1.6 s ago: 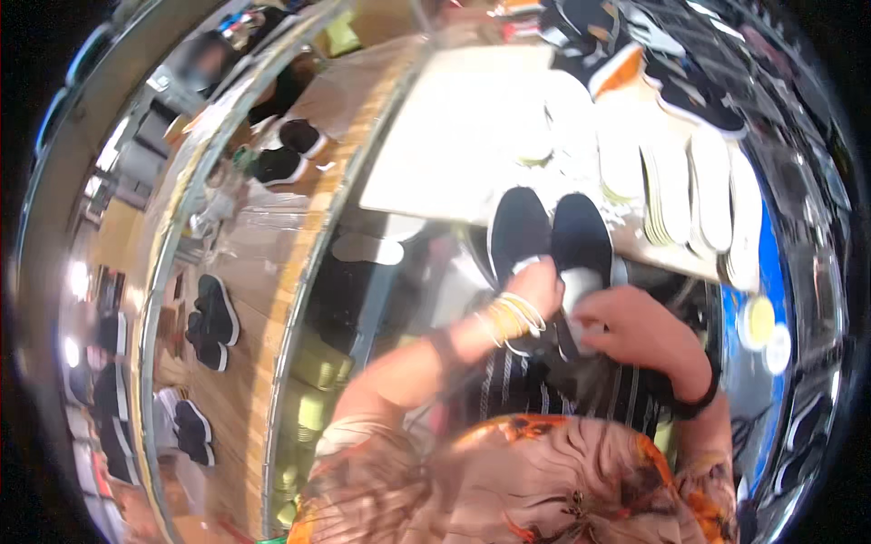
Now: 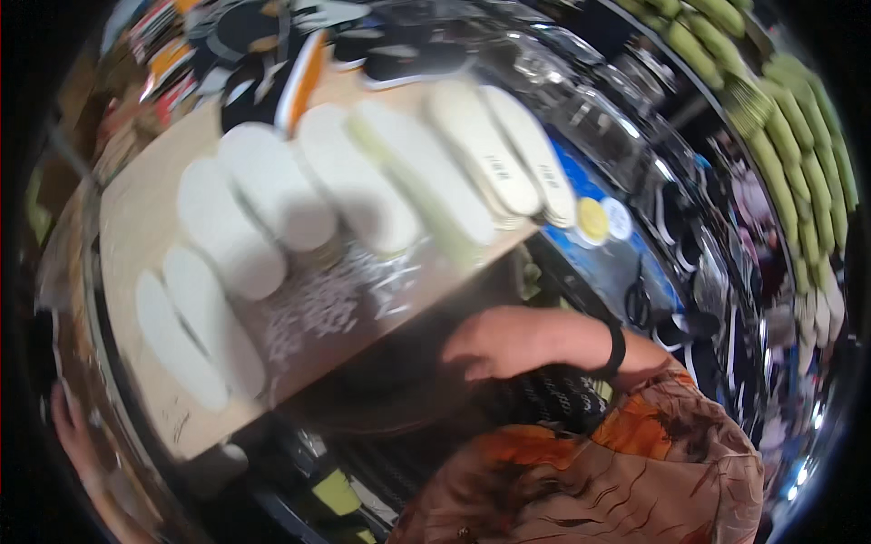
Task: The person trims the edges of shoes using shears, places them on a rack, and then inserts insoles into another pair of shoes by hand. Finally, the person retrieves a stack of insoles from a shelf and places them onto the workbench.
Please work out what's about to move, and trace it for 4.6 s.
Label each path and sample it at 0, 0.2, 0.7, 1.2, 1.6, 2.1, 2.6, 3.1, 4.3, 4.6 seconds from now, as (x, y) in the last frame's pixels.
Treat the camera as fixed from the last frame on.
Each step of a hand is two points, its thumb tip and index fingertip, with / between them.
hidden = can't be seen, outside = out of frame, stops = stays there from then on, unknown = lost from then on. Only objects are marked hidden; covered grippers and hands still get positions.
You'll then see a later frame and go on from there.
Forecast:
pair of black slip-on shoes with white trim: (676, 224) (676, 224) (648, 208) (581, 169) (351, 390) (393, 403) (354, 408) (422, 490) (324, 486) (328, 483)
black-handled shears: (637, 296) (637, 296) (637, 296) (637, 296) (637, 296) (626, 299) (641, 284) (522, 396) (503, 436) (498, 432)
left hand: (70, 397)/(60, 382) (349, 471)/(342, 452) (434, 398)/(426, 381) (451, 433)/(413, 400) (320, 425)/(296, 432) (385, 430)/(351, 468) (363, 422)/(352, 438) (417, 535)/(402, 513) (392, 490)/(388, 465) (419, 504)/(416, 479)
right hand: (476, 374)/(457, 357) (615, 214)/(611, 205) (645, 227)/(644, 215) (649, 273)/(650, 273) (472, 455)/(446, 452) (622, 298)/(631, 288) (640, 278)/(633, 260) (515, 402)/(486, 366) (504, 438)/(481, 415) (500, 432)/(480, 413)

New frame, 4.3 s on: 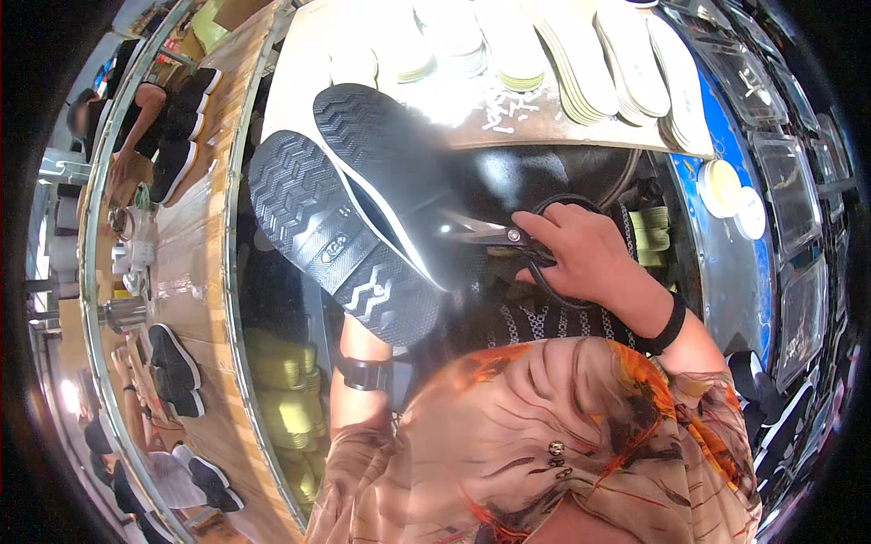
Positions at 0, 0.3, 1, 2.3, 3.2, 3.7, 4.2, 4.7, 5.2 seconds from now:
pair of black slip-on shoes with white trim: (365, 211) (370, 211) (408, 203) hidden hidden hidden hidden hidden hidden
pair of black slip-on shoes with white trim: hidden hidden hidden hidden (796, 387) (832, 383) (496, 156) (464, 177) (449, 174)
black-handled shears: (524, 238) (527, 253) (513, 255) (675, 215) (787, 409) hidden (455, 304) (766, 339) (714, 380)
left hand: (407, 245)/(424, 226) (416, 276)/(434, 256) (414, 211)/(423, 188) (327, 248)/(330, 235) (527, 210)/(524, 207) (556, 227)/(561, 219) (428, 186)/(419, 171) (445, 181)/(411, 184) (448, 166)/(411, 173)
right hand: (530, 272)/(524, 221) (533, 278)/(528, 238) (532, 285)/(514, 243) (666, 261)/(667, 209) (782, 415)/(803, 395) unknown

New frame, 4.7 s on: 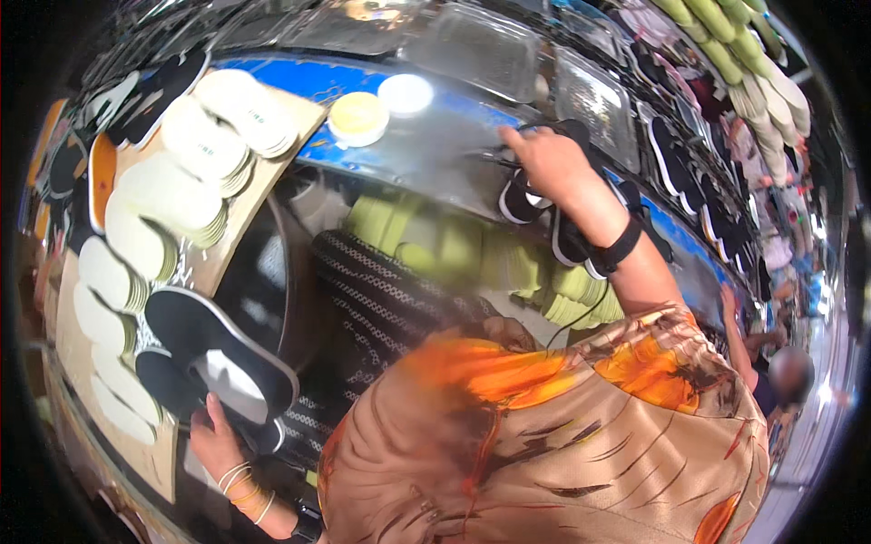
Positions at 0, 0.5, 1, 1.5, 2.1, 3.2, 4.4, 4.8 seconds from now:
pair of black slip-on shoes with white trim: (218, 370) (217, 372) (215, 370) (220, 369) (216, 346) (250, 474) (232, 434) (218, 367)
black-handled shears: (524, 147) (535, 223) (607, 94) (619, 125) (640, 127) (209, 360) (481, 163) (477, 170)
single black shoe with printed white insole: (539, 177) (553, 166) (633, 107) (621, 152) hidden hidden hidden hidden
left hand: (209, 393)/(207, 411) (207, 373)/(204, 399) (203, 375)/(202, 398) (207, 377)/(209, 401) (219, 356)/(216, 382) (238, 465)/(229, 443) (217, 426)/(214, 417) (231, 393)/(220, 395)
right hand: (527, 166)/(500, 135) (541, 230)/(515, 191) (599, 105)/(614, 70) (621, 131)/(630, 121) (626, 131)/(634, 111) (240, 365)/(206, 334) (483, 153)/(490, 133) (275, 339)/(230, 309)

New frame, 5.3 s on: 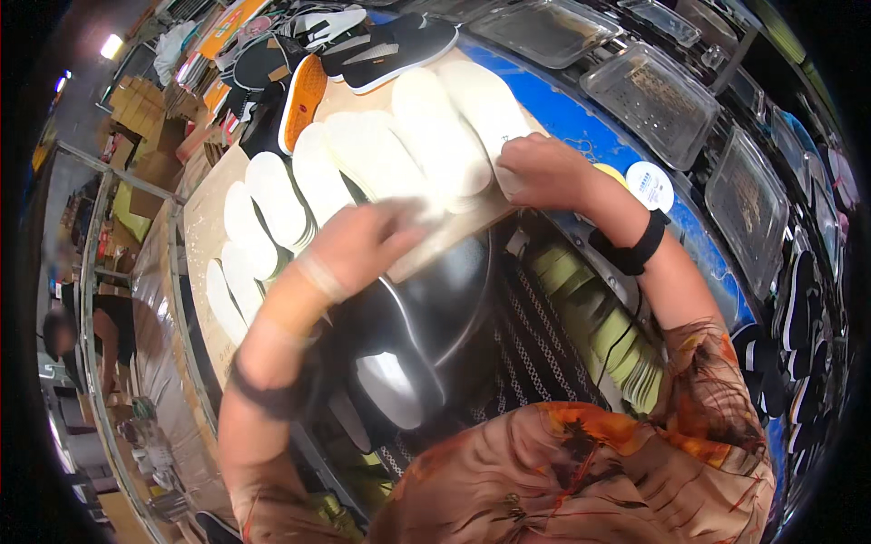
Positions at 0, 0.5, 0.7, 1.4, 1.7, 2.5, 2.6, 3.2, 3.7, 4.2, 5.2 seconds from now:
pair of black slip-on shoes with white trim: (378, 360) (378, 360) (378, 360) (378, 360) (378, 360) (355, 341) (356, 337) (359, 331) (345, 346) outside hidden
white insole with green print: (438, 129) (438, 122) (382, 159) (320, 363) (320, 388) (364, 400) (367, 401) (368, 369) (335, 380) outside hidden
white insole with green print: (493, 120) (493, 122) (485, 121) (346, 358) (371, 327) (411, 371) (414, 364) (403, 349) (388, 365) outside hidden
left hand: (414, 244)/(403, 224) (463, 169)/(458, 168) (359, 143)/(356, 147) (360, 402)/(311, 382) (334, 413)/(307, 398) (355, 394)/(354, 388) (355, 388)/(353, 382) (345, 347)/(342, 345) (406, 409)/(377, 374) outside (212, 448)/(194, 410)
right hand: (516, 192)/(507, 170) (516, 178)/(514, 175) (511, 168)/(515, 166) (395, 403)/(360, 367) (403, 368)/(387, 333) (399, 373)/(403, 366) (391, 360)/(395, 352) (392, 345)/(395, 337) (394, 347)/(393, 335) (414, 329)/(408, 324) (508, 265)/(503, 253)

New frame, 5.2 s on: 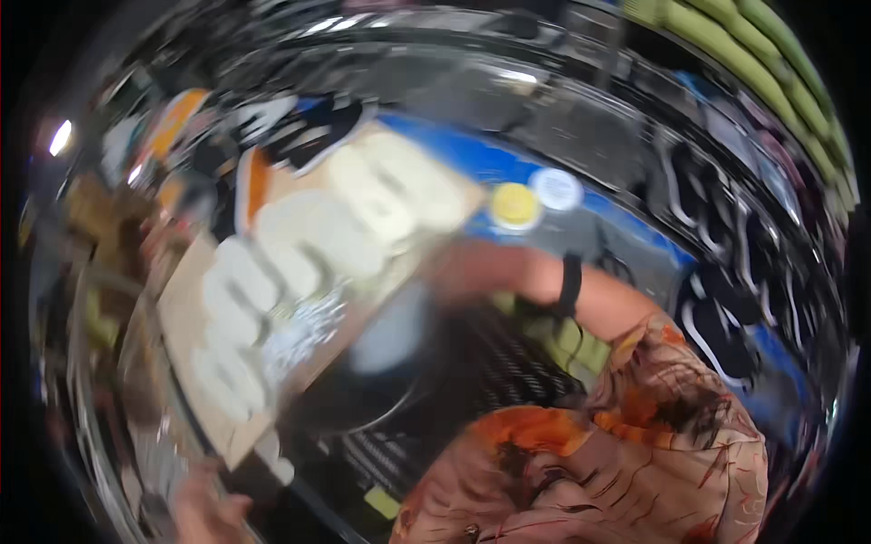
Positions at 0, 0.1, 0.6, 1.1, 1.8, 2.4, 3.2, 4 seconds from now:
black-handled shears: (612, 265) (612, 265) (612, 265) (612, 265) (612, 265) (600, 255) (440, 389) (428, 397)
pair of black slip-on shoes with white trim: (697, 190) (697, 190) (660, 165) (636, 131) (344, 385) (333, 405) (361, 452) (330, 466)
left hand: (231, 506)/(207, 470) (332, 479)/(316, 446) (404, 423)/(391, 403) (385, 425)/(371, 406) (315, 419)/(315, 432) (338, 421)/(332, 430) (346, 490)/(337, 472) (340, 480)/(327, 464)
right hand: (450, 287)/(444, 280) (530, 191)/(529, 189) (682, 186)/(679, 187) (654, 130)/(641, 125) (429, 338)/(415, 321) (621, 263)/(623, 237) (451, 406)/(422, 377) (449, 411)/(423, 386)

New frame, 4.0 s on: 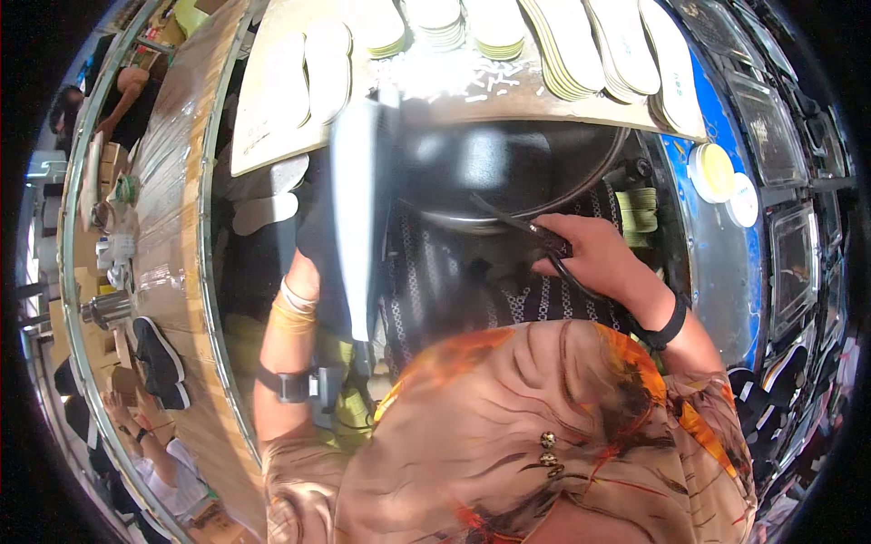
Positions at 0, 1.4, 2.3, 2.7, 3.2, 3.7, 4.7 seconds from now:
black-handled shears: (542, 238) (449, 276) (520, 211) (619, 194) (590, 189) (595, 173) (587, 208)
pair of black slip-on shoes with white trim: (354, 224) (324, 219) hidden hidden hidden hidden hidden
pair of black shoes with orange soles: outside outside outside outside outside outside (420, 205)
left hand: (356, 248)/(357, 220) (339, 226)/(352, 204) (205, 189)/(207, 184) outside outside outside (411, 223)/(391, 223)
right hand: (541, 270)/(538, 222) (473, 293)/(445, 252) (506, 231)/(506, 197) (601, 205)/(596, 174) (583, 203)/(573, 176) (601, 178)/(581, 161) (575, 236)/(568, 203)

